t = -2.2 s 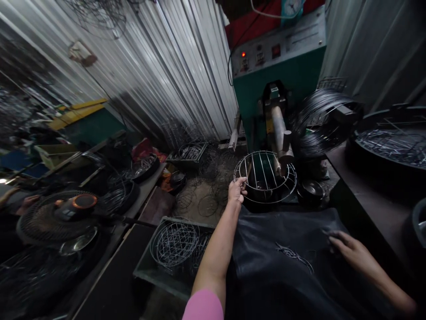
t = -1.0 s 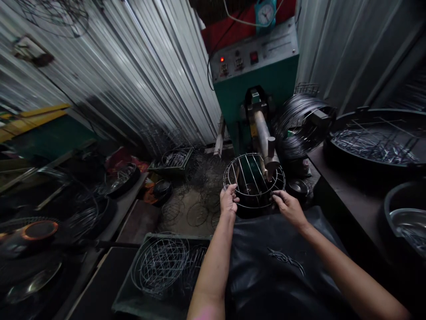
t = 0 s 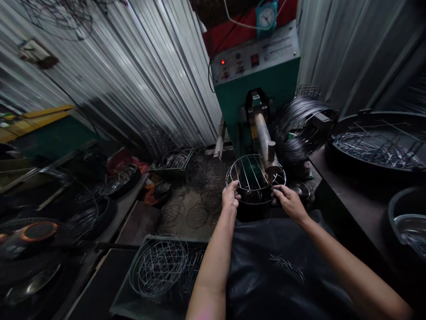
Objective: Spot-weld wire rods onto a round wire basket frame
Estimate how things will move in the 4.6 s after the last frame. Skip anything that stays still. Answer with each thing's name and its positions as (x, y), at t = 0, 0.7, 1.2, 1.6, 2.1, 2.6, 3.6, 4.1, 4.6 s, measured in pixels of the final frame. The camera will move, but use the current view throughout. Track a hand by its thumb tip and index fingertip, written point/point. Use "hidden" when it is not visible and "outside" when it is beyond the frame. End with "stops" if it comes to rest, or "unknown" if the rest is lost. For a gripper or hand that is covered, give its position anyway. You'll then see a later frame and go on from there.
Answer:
short wire rod: hidden hidden (297, 242) (271, 194) (272, 192) (272, 186) hidden hidden hidden
right hand: (273, 188)/(272, 191) (299, 254)/(296, 258) (299, 244)/(295, 242) (270, 196)/(269, 196) (272, 194)/(271, 195) (272, 189)/(271, 191) (285, 222)/(283, 219) (298, 250)/(291, 246) (275, 200)/(273, 200)

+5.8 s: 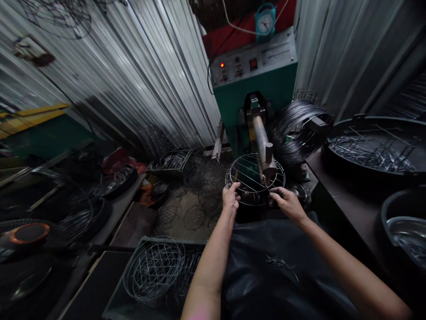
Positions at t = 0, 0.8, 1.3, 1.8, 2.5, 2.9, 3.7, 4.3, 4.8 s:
left hand: (240, 182)/(232, 185) (240, 182)/(235, 187) (237, 183)/(233, 192) (237, 184)/(231, 192) (238, 186)/(231, 193) (239, 187)/(232, 195) (240, 187)/(232, 193) (243, 185)/(236, 188) (245, 183)/(238, 188)
right hand: (270, 192)/(268, 193) (269, 190)/(268, 192) (295, 263)/(292, 262) (291, 267)/(287, 269) (319, 263)/(316, 265) (304, 256)/(300, 257) (298, 254)/(291, 252) (271, 201)/(270, 201) (272, 193)/(271, 195)

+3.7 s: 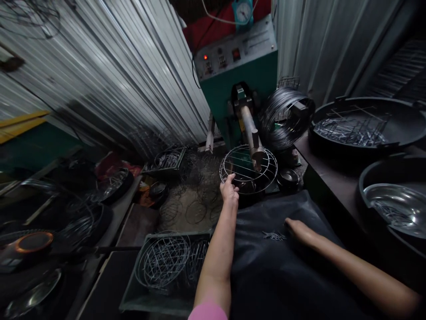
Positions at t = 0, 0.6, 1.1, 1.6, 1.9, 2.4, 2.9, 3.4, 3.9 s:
left hand: (234, 173)/(227, 180) (237, 171)/(231, 175) (238, 169)/(232, 175) (237, 169)/(233, 176) (237, 170)/(233, 176) (225, 167)/(227, 172) (233, 169)/(230, 172) (232, 177)/(227, 180) unknown
right hand: (291, 226)/(285, 225) (262, 181)/(262, 183) (263, 175)/(262, 177) (262, 172)/(261, 175) (261, 172)/(260, 175) (282, 216)/(279, 214) (288, 249)/(285, 249) (301, 249)/(295, 244) (306, 233)/(299, 237)

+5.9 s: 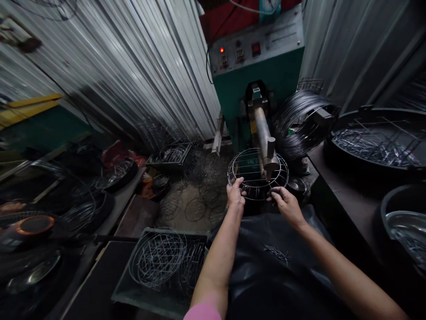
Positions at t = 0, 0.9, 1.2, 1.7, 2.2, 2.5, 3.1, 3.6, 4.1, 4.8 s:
left hand: (243, 177)/(236, 181) (234, 172)/(235, 180) (239, 171)/(236, 177) (240, 172)/(236, 177) (241, 173)/(236, 179) stops
right hand: (271, 191)/(270, 192) (279, 207)/(277, 203) (283, 252)/(279, 253) (298, 254)/(296, 256) (293, 250)/(288, 251) (287, 249)/(285, 253) (288, 252)/(286, 250) (285, 253)/(282, 251) (298, 260)/(295, 263) (298, 211)/(295, 211)

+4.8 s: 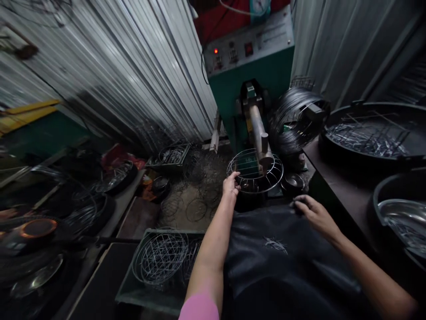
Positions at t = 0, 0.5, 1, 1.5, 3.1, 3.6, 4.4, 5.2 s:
round wire basket frame: (255, 172) (253, 169) (255, 169) (255, 169) (258, 176) (261, 171) (265, 187) (265, 188)
short wire rod: (294, 202) (265, 185) (266, 184) (267, 180) hidden hidden hidden hidden
left hand: (240, 172)/(234, 177) (240, 175)/(231, 176) (242, 175)/(233, 178) (242, 172)/(235, 178) (259, 178)/(260, 171) (260, 181)/(258, 166) (263, 203)/(261, 184) (269, 202)/(261, 187)
right hand: (294, 203)/(291, 203) (264, 185)/(263, 188) (267, 184)/(265, 186) (267, 181)/(266, 183) (302, 215)/(298, 211) (299, 215)/(295, 211) (297, 214)/(293, 211) (274, 184)/(274, 187)

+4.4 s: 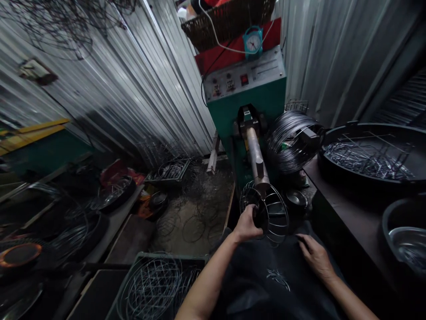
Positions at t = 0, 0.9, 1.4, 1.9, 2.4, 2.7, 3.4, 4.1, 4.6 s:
left hand: (262, 230)/(260, 208) (269, 228)/(260, 211) (269, 228)/(260, 212) (269, 224)/(260, 211) (267, 218)/(258, 212) (265, 215)/(258, 210) (264, 212)/(260, 212) (263, 212)/(263, 214) (258, 203)/(260, 211)
right hand: (300, 242)/(295, 238) (272, 211)/(273, 213) (268, 207)/(268, 208) (266, 207)/(267, 204) (275, 217)/(275, 217) (272, 211)/(271, 211) (269, 204)/(269, 206) (280, 223)/(281, 224) (270, 208)/(271, 209)

